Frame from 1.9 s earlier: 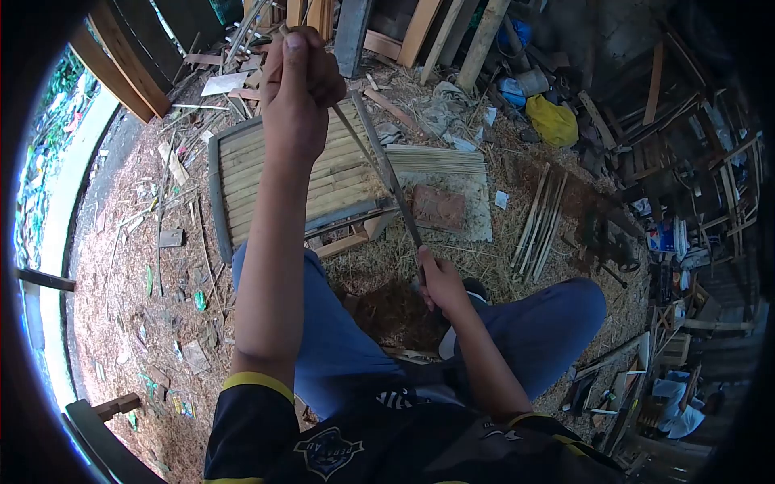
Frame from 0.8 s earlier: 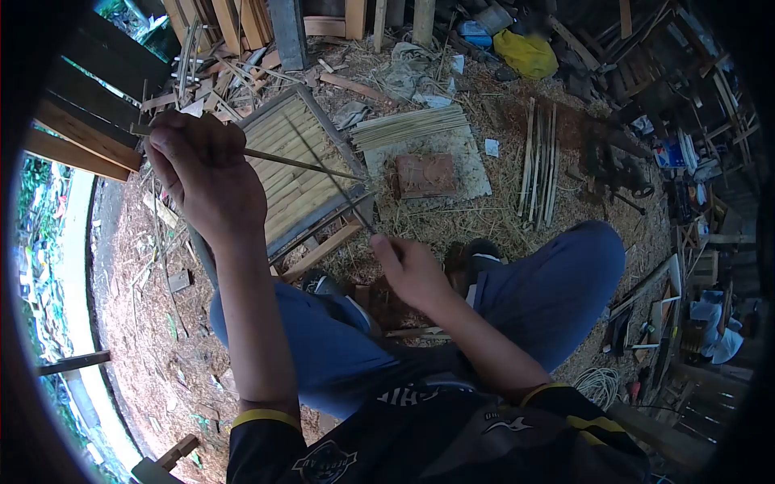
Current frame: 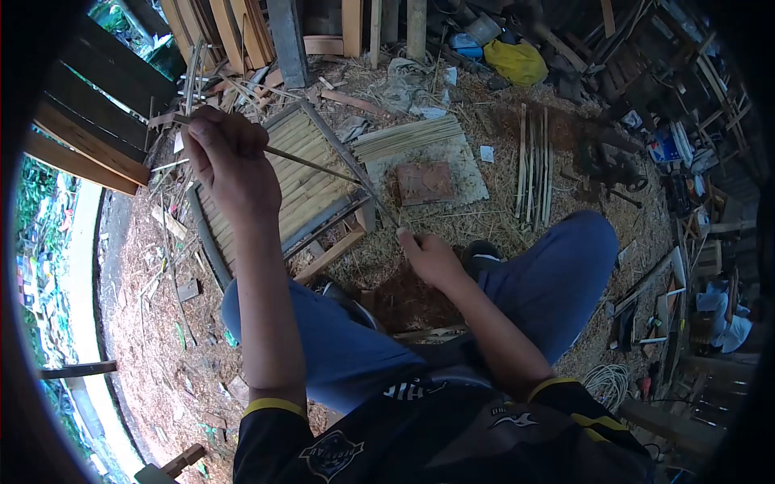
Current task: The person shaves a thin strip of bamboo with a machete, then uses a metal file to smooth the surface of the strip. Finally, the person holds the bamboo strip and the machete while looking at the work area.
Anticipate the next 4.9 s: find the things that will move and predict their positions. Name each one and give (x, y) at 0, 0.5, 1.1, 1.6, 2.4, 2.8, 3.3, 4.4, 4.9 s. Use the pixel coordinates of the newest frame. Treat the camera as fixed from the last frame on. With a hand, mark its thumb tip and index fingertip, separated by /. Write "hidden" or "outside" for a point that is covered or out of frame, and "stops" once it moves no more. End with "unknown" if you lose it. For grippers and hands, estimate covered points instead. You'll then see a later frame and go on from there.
thin bamboo strip: (279, 152) (273, 160) (268, 168) (266, 171) (266, 176) (262, 178) (269, 186) (283, 192) (282, 192)
black-handled machete: (378, 202) (364, 200) (375, 204) (379, 204) (369, 207) (360, 209) (371, 207) (346, 209) (379, 207)
left hand: (194, 123)/(219, 118) (189, 136)/(213, 131) (180, 145)/(204, 139) (175, 151)/(198, 146) (171, 162)/(198, 159) (169, 169)/(199, 164) (168, 191)/(203, 187) (178, 204)/(217, 204) (176, 205)/(214, 211)
right hand: (402, 233)/(412, 259) (393, 228)/(405, 255) (397, 226)/(412, 255) (401, 227)/(416, 254) (396, 235)/(410, 257) (389, 235)/(401, 257) (390, 233)/(399, 253) (380, 243)/(388, 262) (397, 237)/(405, 260)

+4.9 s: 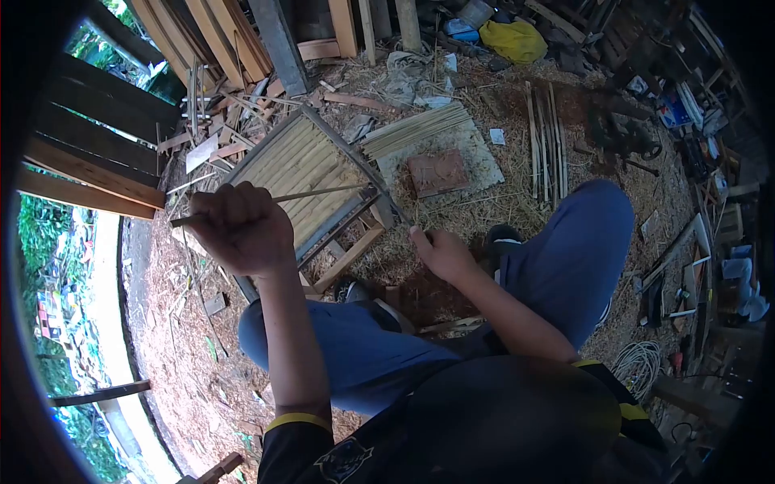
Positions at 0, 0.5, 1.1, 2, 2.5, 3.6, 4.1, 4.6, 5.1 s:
thin bamboo strip: (282, 198) (283, 201) (290, 198) (288, 200) (295, 202) (307, 204) (304, 204) stops
black-handled machete: (390, 202) (382, 207) (386, 204) (366, 204) (363, 199) (353, 203) (377, 199) (338, 207) (380, 199)
left hand: (182, 224)/(219, 224) (178, 238)/(222, 226) (176, 235)/(228, 229) (163, 246)/(223, 236) (169, 240)/(229, 245) (178, 246)/(241, 248) (176, 248)/(236, 249) (170, 248)/(230, 252) (174, 250)/(228, 253)
right hand: (411, 230)/(423, 252) (405, 229)/(416, 249) (407, 230)/(419, 251) (404, 226)/(414, 243) (393, 228)/(401, 243) (397, 232)/(402, 241) (411, 226)/(423, 243) (386, 233)/(395, 242) (403, 221)/(411, 236)

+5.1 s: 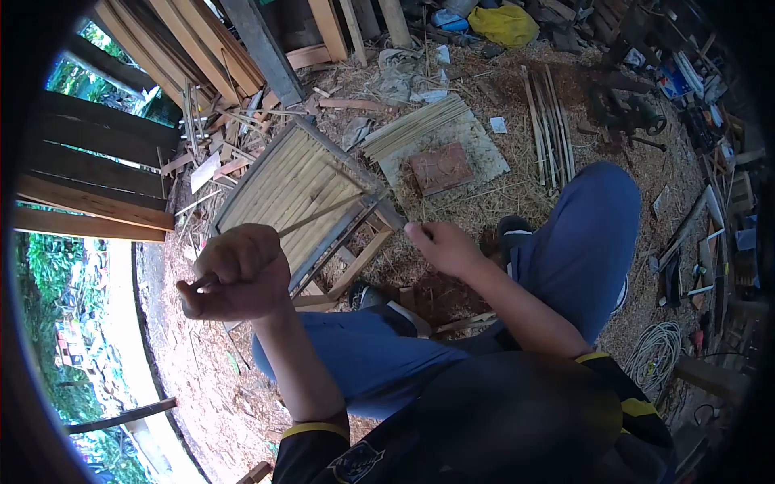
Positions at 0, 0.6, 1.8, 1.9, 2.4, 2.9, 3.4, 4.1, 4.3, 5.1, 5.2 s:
thin bamboo strip: (288, 230) (296, 235) (314, 242) (313, 242) (303, 233) (289, 229) (280, 216) (272, 208) (272, 202) (276, 209) (276, 211)
black-handled machete: (379, 206) (371, 207) (345, 221) (370, 201) (364, 211) (370, 209) (385, 204) (387, 209) (368, 209) (350, 221) (386, 207)
left hand: (172, 289)/(226, 284) (181, 298)/(236, 286) (211, 326)/(256, 299) (206, 325)/(255, 299) (191, 309)/(243, 290) (168, 289)/(225, 277) (155, 273)/(215, 255) (149, 257)/(206, 241) (146, 235)/(206, 229) (149, 255)/(209, 243) (150, 258)/(211, 245)
right hand: (404, 227)/(415, 240) (400, 232)/(411, 247) (386, 239)/(393, 249) (396, 232)/(406, 243) (397, 231)/(411, 249) (409, 232)/(420, 247) (412, 226)/(435, 246) (419, 229)/(440, 250) (406, 234)/(425, 253) (393, 246)/(411, 256) (415, 231)/(434, 247)

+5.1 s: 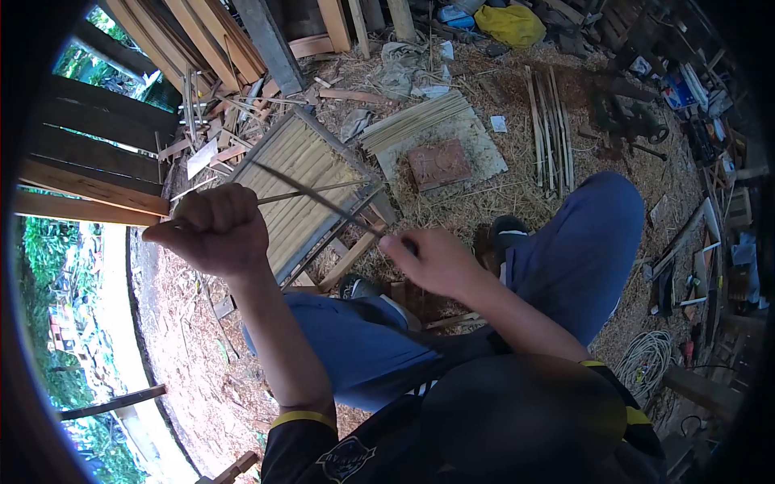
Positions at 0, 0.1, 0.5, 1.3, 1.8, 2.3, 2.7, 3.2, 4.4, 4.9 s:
thin bamboo strip: (268, 200) (267, 201) (268, 199) (269, 200) (266, 198) (269, 181) (285, 154) (308, 84) (392, 9) (297, 108)
black-handled machete: (343, 214) (380, 201) (367, 201) (387, 201) (395, 201) (477, 105) (515, 34) outside outside (468, 2)
left hand: (139, 243)/(200, 232) (140, 245)/(201, 234) (141, 243)/(201, 232) (139, 240)/(201, 232) (138, 232)/(198, 229) (127, 257)/(160, 252) (150, 234)/(176, 235) (183, 180)/(198, 174) (401, 28)/(377, 18) (274, 66)/(263, 57)
right hand: (385, 241)/(403, 252) (408, 226)/(427, 243) (402, 230)/(424, 249) (411, 228)/(430, 250) (418, 226)/(437, 251) (455, 132)/(454, 158) (485, 85)/(479, 107) (527, 5)/(534, 27) outside (452, 49)/(452, 63)

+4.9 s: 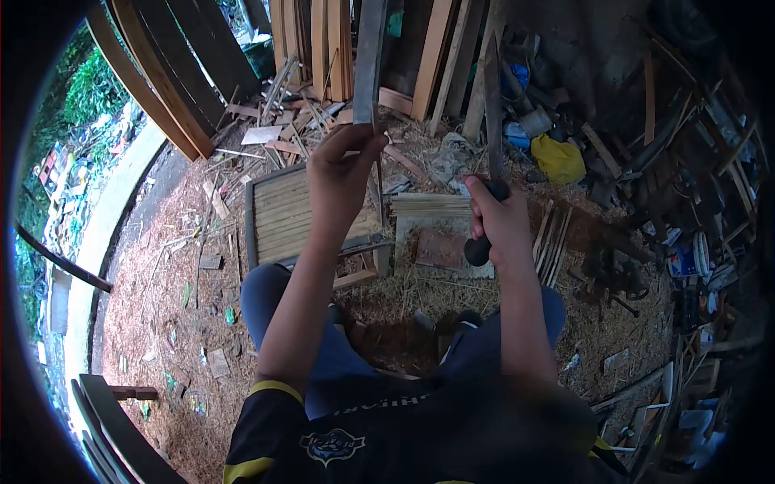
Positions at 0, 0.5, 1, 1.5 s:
black-handled machete: (495, 155) (485, 158) (478, 162) (465, 165)
left hand: (379, 143)/(376, 133) (366, 147)/(366, 141) (365, 148)/(365, 141) (366, 148)/(343, 112)
right hand: (471, 180)/(469, 186) (462, 181)/(466, 195) (458, 185)/(461, 195) (448, 193)/(449, 202)

